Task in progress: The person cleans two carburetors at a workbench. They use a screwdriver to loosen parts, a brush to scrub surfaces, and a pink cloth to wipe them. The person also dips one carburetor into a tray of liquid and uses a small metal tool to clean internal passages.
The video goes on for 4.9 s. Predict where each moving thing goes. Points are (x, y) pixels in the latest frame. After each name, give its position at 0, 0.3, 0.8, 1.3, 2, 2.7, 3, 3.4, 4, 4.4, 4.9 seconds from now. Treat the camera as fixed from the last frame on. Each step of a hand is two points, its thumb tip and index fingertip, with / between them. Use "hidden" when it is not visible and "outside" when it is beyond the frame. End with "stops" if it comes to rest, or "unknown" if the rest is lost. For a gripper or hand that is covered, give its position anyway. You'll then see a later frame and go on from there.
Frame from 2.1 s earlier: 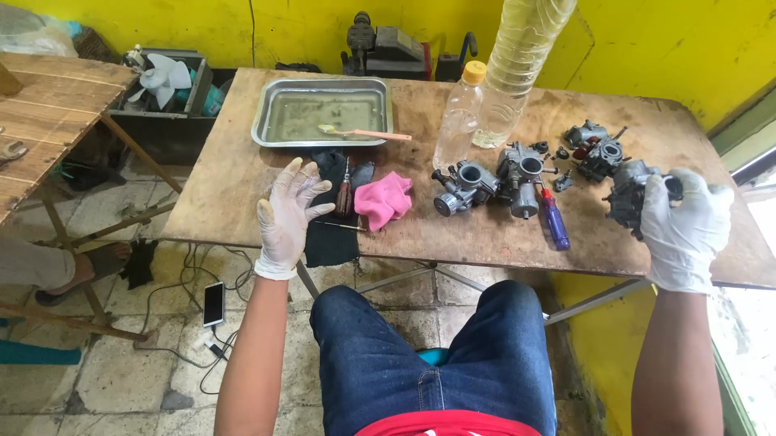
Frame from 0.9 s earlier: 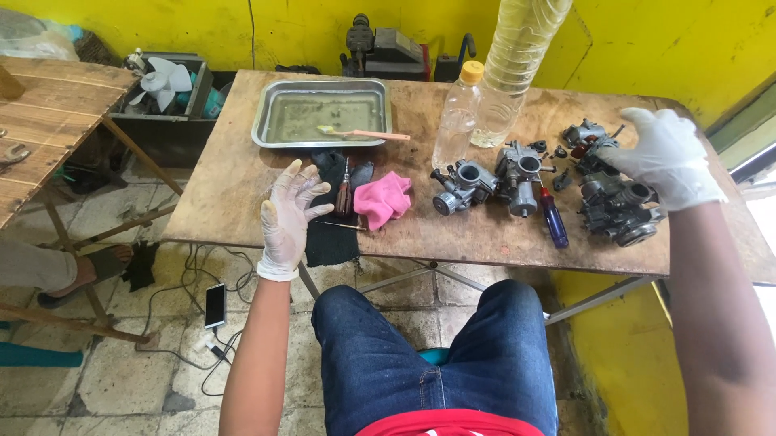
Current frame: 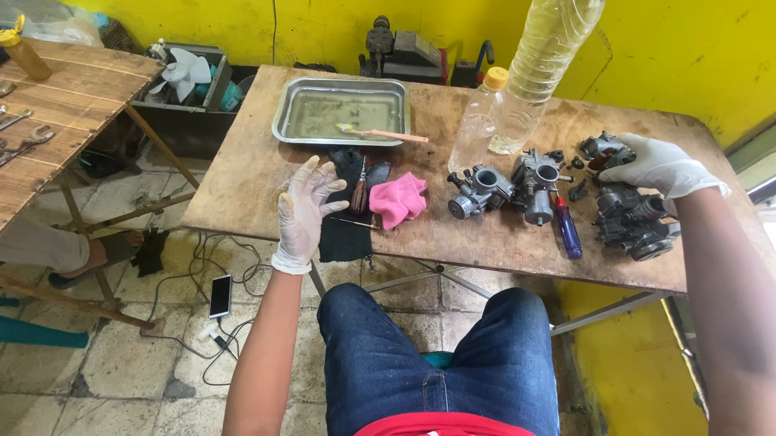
silver carburetor with ribbed cap: (480, 190) (480, 190) (473, 192) (471, 192) (445, 182) (369, 140) (358, 140) (332, 126) (344, 131) (313, 127) (325, 133)
pink cloth: (398, 199) (398, 199) (398, 199) (398, 199) (398, 199) (398, 199) (398, 199) (398, 199) (398, 199) (385, 207) (413, 170)
left hand: (284, 196)/(314, 159) (283, 195)/(314, 158) (279, 194)/(312, 158) (281, 195)/(313, 158) (272, 163)/(305, 143) (364, 115)/(363, 84) (338, 111)/(345, 92) (310, 94)/(313, 84) (298, 100)/(324, 91) (265, 101)/(288, 90) (280, 103)/(300, 95)
right hand: (602, 178)/(615, 135) (600, 145)/(628, 112) (478, 195)/(487, 178) (471, 187)/(492, 177) (453, 180)/(451, 156) (378, 137)/(371, 114) (361, 131)/(363, 98) (378, 124)/(370, 119) (339, 149)/(350, 102) (365, 182)/(355, 178) (429, 192)/(417, 169)

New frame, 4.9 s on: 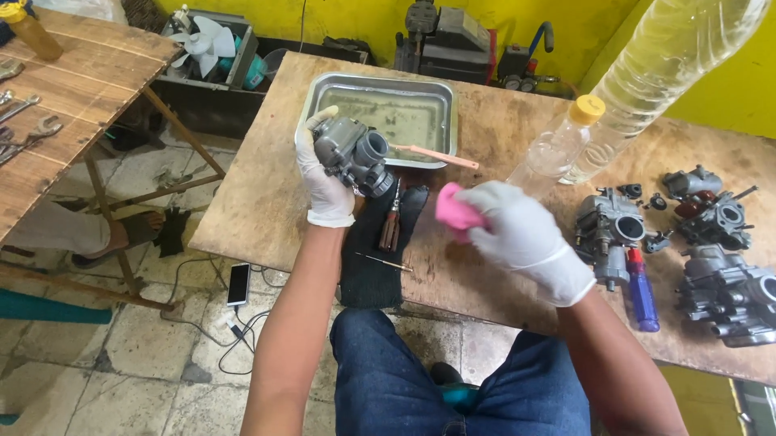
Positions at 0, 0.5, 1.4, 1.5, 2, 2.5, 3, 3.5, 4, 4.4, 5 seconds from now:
silver carburetor with ribbed cap: (355, 155) (360, 160) (387, 171) stops
pink cloth: (458, 211) (513, 240) stops
screwdriver with blue and red handle: (640, 293) (640, 293) (640, 276) (642, 284) (649, 296) (586, 288) (447, 227) (431, 219) (447, 216) (438, 239) (438, 239)
left hand: (303, 126)/(328, 113) (314, 129)/(337, 116) (354, 142)/(370, 128) (355, 142)/(372, 129) (359, 142)/(375, 129) (360, 145)/(376, 131) (359, 141)/(376, 129) (357, 141)/(373, 128) stops
right hand: (474, 234)/(461, 205) (409, 253)/(375, 238) (611, 307)/(637, 264) (627, 310)/(645, 268) (644, 321)/(658, 286) (601, 281)/(597, 276) (438, 246)/(440, 217) (450, 248)/(448, 210) (466, 243)/(460, 212) (514, 262)/(521, 256) (492, 263)/(491, 249)

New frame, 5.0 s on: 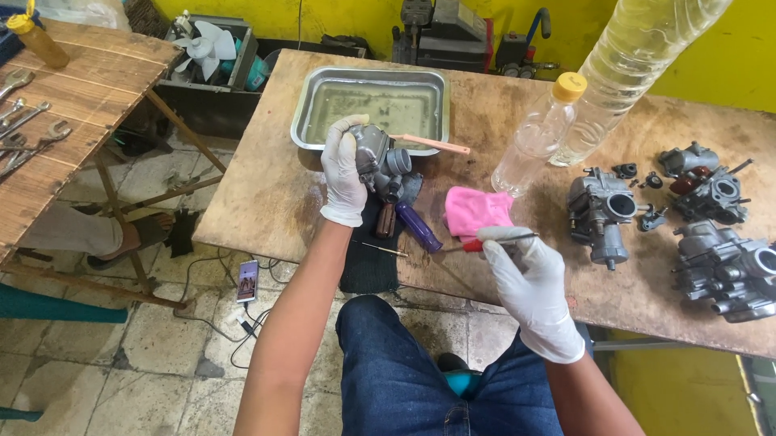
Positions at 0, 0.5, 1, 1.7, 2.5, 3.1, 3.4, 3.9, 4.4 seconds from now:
silver carburetor with ribbed cap: (382, 161) (382, 161) (381, 162) (382, 162) (381, 161) (383, 164) (393, 167) (411, 173) (431, 186)
screwdriver with blue and red handle: (418, 226) (420, 227) (423, 201) (427, 197) (426, 190) (444, 189) (461, 209) (470, 217) (477, 211)
left hand: (346, 131)/(361, 116) (346, 130)/(361, 117) (345, 132)/(360, 117) (345, 131)/(360, 116) (346, 129)/(362, 116) (345, 134)/(364, 117) (357, 141)/(375, 124) (377, 143)/(396, 128) (424, 159)/(430, 143)
right hand: (483, 244)/(482, 231) (486, 253)/(485, 243) (459, 208)/(456, 199) (440, 177)/(432, 167) (433, 167)/(424, 159) (441, 177)/(447, 140) (458, 201)/(463, 168) (474, 210)/(475, 182) (468, 212)/(469, 183)

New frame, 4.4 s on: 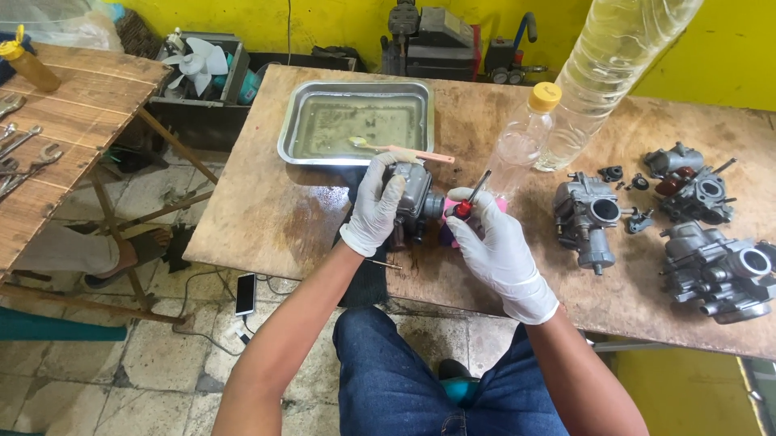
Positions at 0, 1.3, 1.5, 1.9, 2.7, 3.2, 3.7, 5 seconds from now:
screwdriver with blue and red handle: (457, 222) (516, 230) (509, 214) (476, 217) (518, 141) (524, 221) (526, 248) (524, 255)
left hand: (404, 171)/(411, 155) (420, 192)/(416, 156) (420, 193)/(414, 155) (397, 190)/(417, 155) (409, 201)/(416, 150) (406, 216)/(423, 167) (393, 221)/(422, 169) (402, 227)/(425, 170)
right hand: (452, 221)/(452, 193) (495, 242)/(514, 202) (491, 222)/(534, 172) (460, 229)/(497, 164) (517, 144)/(562, 93) (518, 230)/(556, 195) (519, 252)/(564, 224) (516, 260)/(560, 232)

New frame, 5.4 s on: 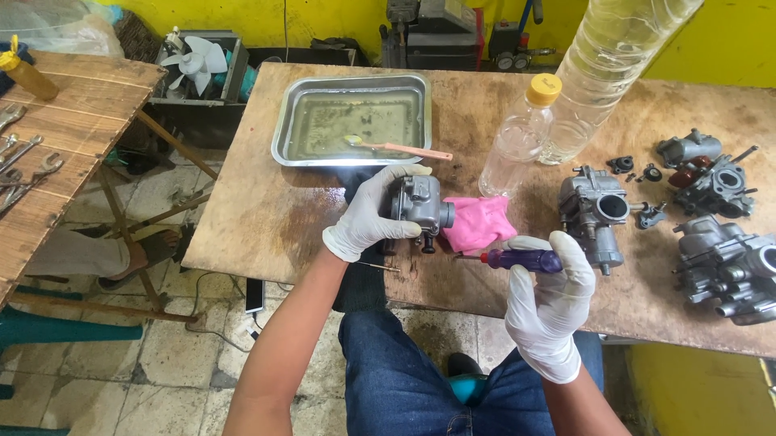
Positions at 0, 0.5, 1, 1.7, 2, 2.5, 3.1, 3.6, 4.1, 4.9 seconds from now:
pink cloth: (478, 222) (478, 222) (478, 222) (478, 222) (478, 222) (508, 213) (502, 225) stops
screwdriver with blue and red handle: (525, 259) (469, 210) (456, 212) (456, 208) (477, 216) (488, 224) (456, 238) (459, 239) (459, 231) (461, 219)
left hand: (422, 236)/(421, 168) (426, 245)/(421, 168) (359, 180)/(407, 154) (363, 176)/(411, 157) (387, 177)/(415, 167) (393, 176)/(406, 164) (402, 177)/(403, 166) (405, 186)/(398, 172) (372, 173)/(403, 183) (370, 185)/(403, 185)
right hand: (514, 266)/(560, 235) (437, 206)/(452, 181) (432, 214)/(434, 177) (428, 211)/(432, 175) (455, 227)/(455, 189) (485, 240)/(491, 226) (441, 236)/(436, 196) (445, 235)/(434, 196) (428, 235)/(448, 185) (429, 229)/(440, 165)

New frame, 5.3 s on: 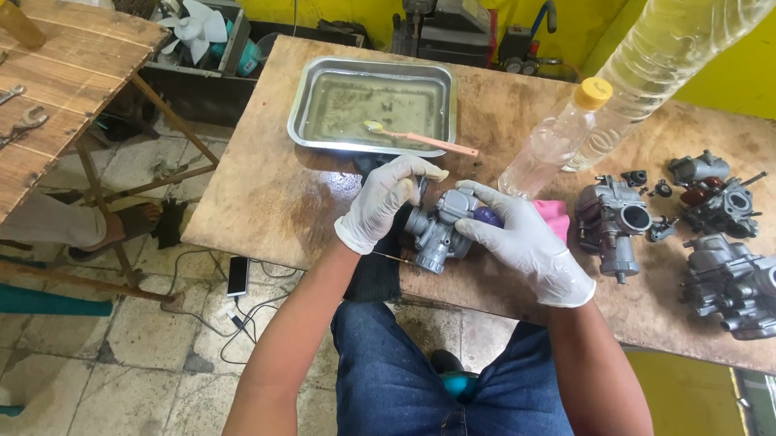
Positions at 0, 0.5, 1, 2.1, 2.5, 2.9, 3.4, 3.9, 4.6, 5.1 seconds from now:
silver carburetor with ribbed cap: (441, 229) (445, 229) (456, 240) (454, 248) (450, 250) (461, 242) (477, 239) (489, 246) stops
screwdriver with blue and red handle: (487, 218) (490, 220) (499, 239) (500, 266) (483, 260) (504, 239) (522, 237) (534, 248) (538, 319) (488, 291)
left hand: (415, 180)/(440, 176) (428, 187)/(448, 181) (449, 229)/(448, 212) (441, 210)/(447, 213) (441, 209)/(448, 213) (439, 208)/(448, 211) (439, 207)/(448, 213) (439, 204)/(446, 211) (438, 194)/(446, 204) (435, 191)/(445, 203)
right hand: (450, 229)/(452, 183) (455, 239)/(463, 188) (473, 247)/(479, 194) (470, 281)/(489, 246) (453, 255)/(472, 219) (482, 235)/(488, 204) (502, 235)/(505, 209) (515, 245)/(518, 219) (506, 307)/(518, 281) (466, 273)/(496, 253)

